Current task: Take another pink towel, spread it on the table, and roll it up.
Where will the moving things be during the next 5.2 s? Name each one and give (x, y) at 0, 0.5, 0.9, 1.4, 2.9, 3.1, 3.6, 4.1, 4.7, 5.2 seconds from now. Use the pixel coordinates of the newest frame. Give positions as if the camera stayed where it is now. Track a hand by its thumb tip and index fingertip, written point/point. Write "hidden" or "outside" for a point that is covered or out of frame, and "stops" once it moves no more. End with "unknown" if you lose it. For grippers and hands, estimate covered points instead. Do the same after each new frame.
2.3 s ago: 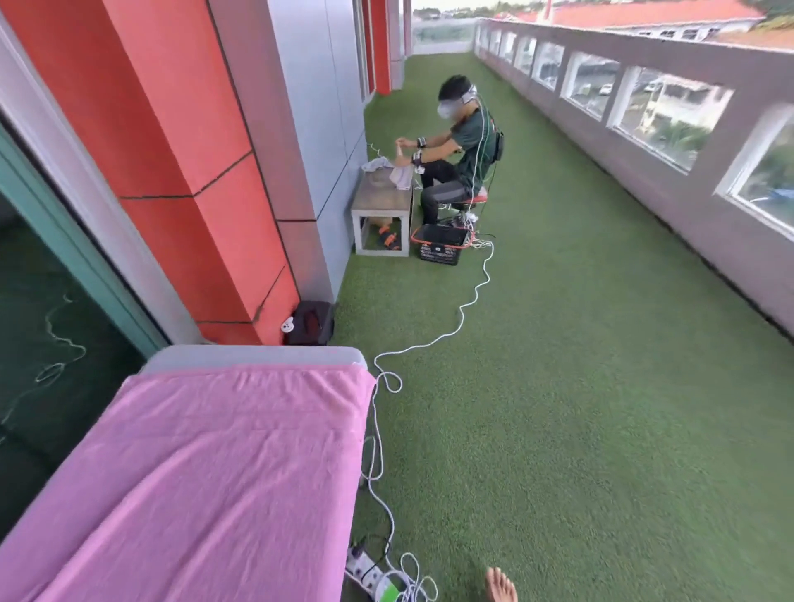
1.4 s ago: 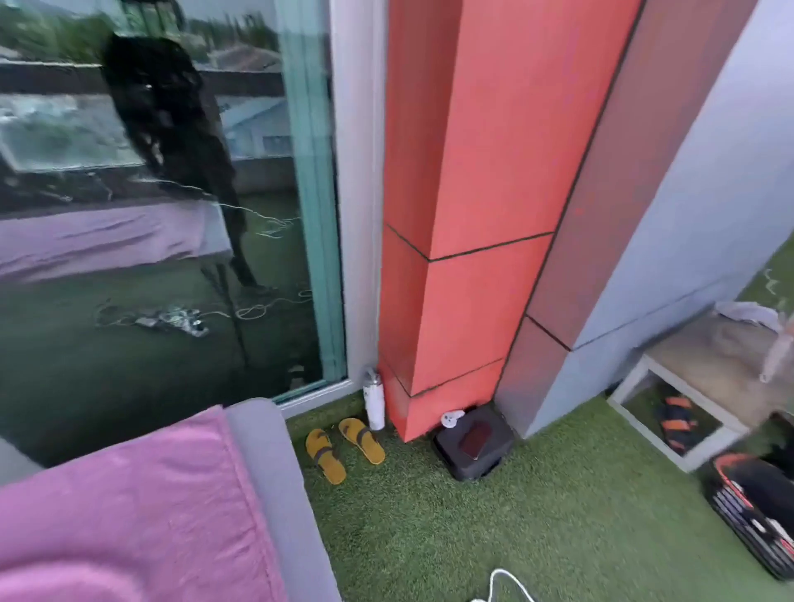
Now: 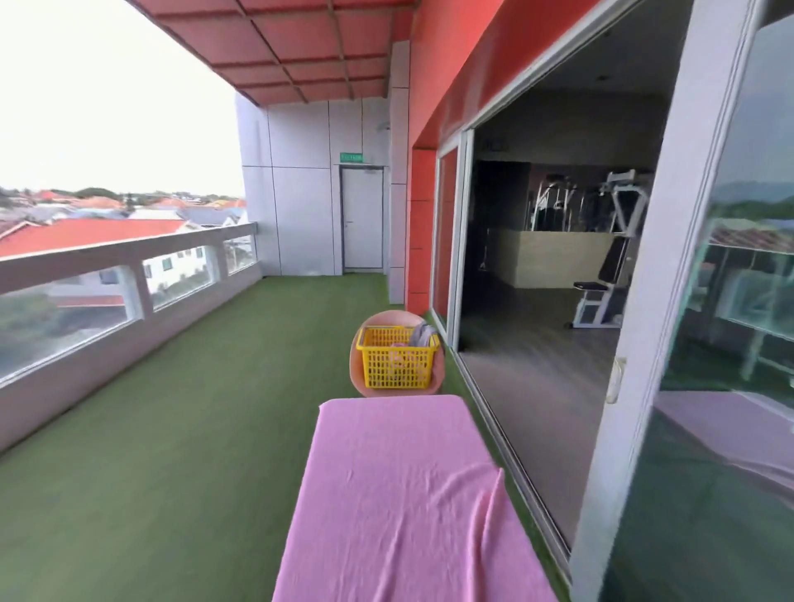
pink towel: (409, 521) (409, 521) outside (437, 597) outside outside outside outside outside outside

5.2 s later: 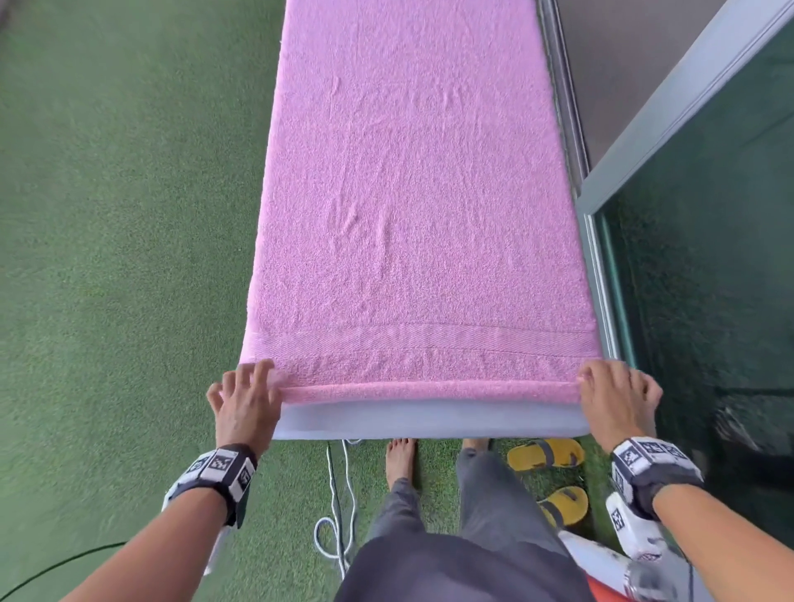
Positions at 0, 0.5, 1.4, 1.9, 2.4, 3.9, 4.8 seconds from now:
left hand: (273, 389)/(271, 374) (273, 407)/(285, 392) (274, 388)/(287, 374) (273, 384)/(282, 380) (276, 397)/(288, 376) (286, 408)/(289, 393) (276, 408)/(287, 388)
right hand: (587, 385)/(586, 383) (585, 402)/(568, 385) (570, 388)/(559, 372) (555, 379)/(562, 385) (572, 396)/(559, 376) (554, 413)/(544, 399) (563, 404)/(549, 384)

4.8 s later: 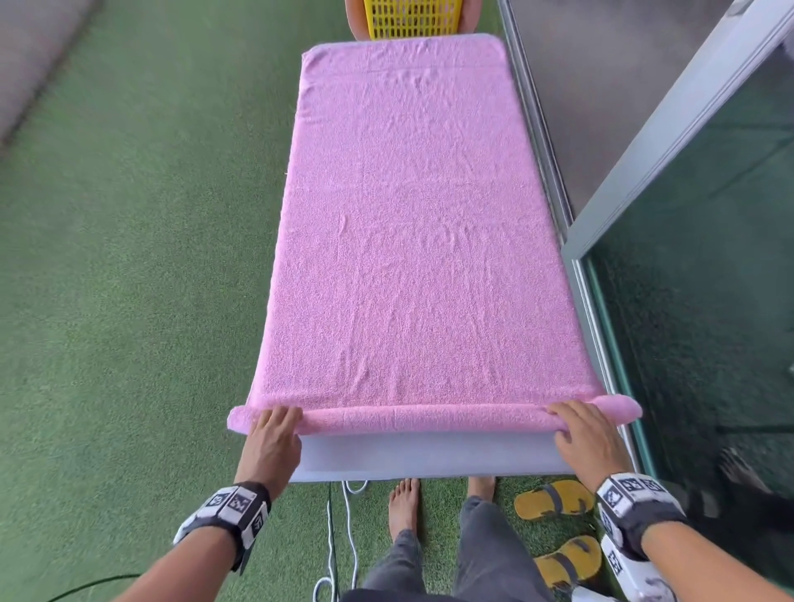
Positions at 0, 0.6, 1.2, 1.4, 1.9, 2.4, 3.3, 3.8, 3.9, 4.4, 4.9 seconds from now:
pink towel: (419, 242) (419, 236) (420, 269) (419, 265) (419, 276) (421, 276) (419, 286) (419, 284) (421, 279) (421, 280) (421, 288)
left hand: (286, 448)/(298, 427) (294, 446)/(301, 407) (298, 482)/(304, 463) (281, 445)/(292, 421) (304, 442)/(304, 429) (281, 445)/(298, 412) (302, 430)/(310, 419) (310, 417)/(320, 404) (321, 415)/(316, 383) (321, 411)/(320, 377) (323, 417)/(319, 386)
right hand: (564, 439)/(549, 419) (551, 434)/(543, 395) (564, 464)/(553, 444) (566, 427)/(555, 404) (560, 444)/(552, 427) (552, 429)/(546, 397) (556, 419)/(545, 396) (556, 422)/(545, 396) (548, 414)/(547, 382) (550, 404)/(552, 374) (552, 411)/(556, 375)

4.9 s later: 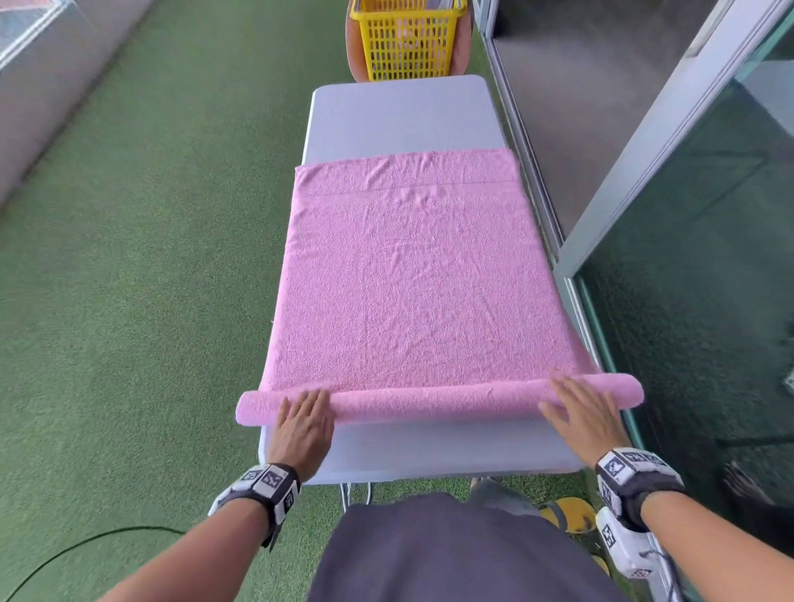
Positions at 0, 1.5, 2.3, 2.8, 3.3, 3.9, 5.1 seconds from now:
pink towel: (419, 295) (424, 305) (426, 342) (430, 351) (431, 352) (422, 368) (421, 370)
left hand: (328, 417)/(324, 390) (320, 397)/(321, 367) (328, 454)/(329, 432) (335, 448)/(333, 428) (331, 460)/(334, 425) (315, 479)/(317, 449) (302, 464)/(308, 437)
right hand: (546, 409)/(549, 376) (544, 386)/(540, 357) (545, 451)/(539, 414) (549, 448)/(542, 414) (552, 458)/(542, 413) (539, 450)/(527, 413) (536, 439)/(520, 405)

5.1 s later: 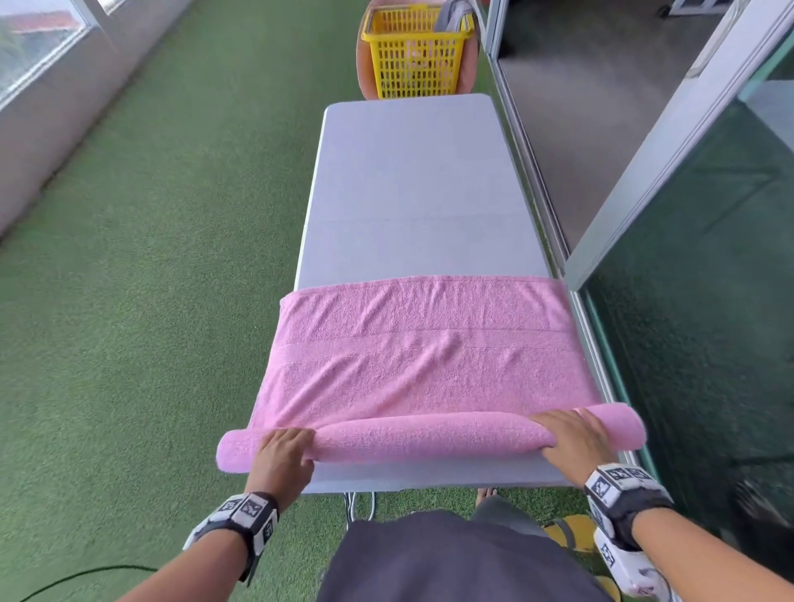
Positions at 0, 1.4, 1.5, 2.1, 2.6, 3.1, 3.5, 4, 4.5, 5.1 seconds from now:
pink towel: (428, 379) (439, 394) (439, 399) (441, 404) (443, 394) (443, 391) (439, 362) (442, 369) (439, 365) (443, 359)
left hand: (309, 471)/(316, 444) (340, 443)/(331, 412) (345, 478)/(339, 434) (349, 456)/(342, 434) (351, 441)/(344, 422) (349, 424)/(346, 397) (354, 396)/(343, 355) (432, 398)/(415, 353) (323, 395)/(307, 365) (438, 401)/(414, 395)
right hand: (544, 450)/(527, 416) (544, 434)/(553, 393) (556, 465)/(550, 409) (565, 440)/(549, 399) (556, 406)/(541, 371) (536, 409)/(523, 370) (522, 376)/(521, 332) (456, 392)/(457, 342) (549, 378)/(556, 342) (449, 399)/(483, 373)

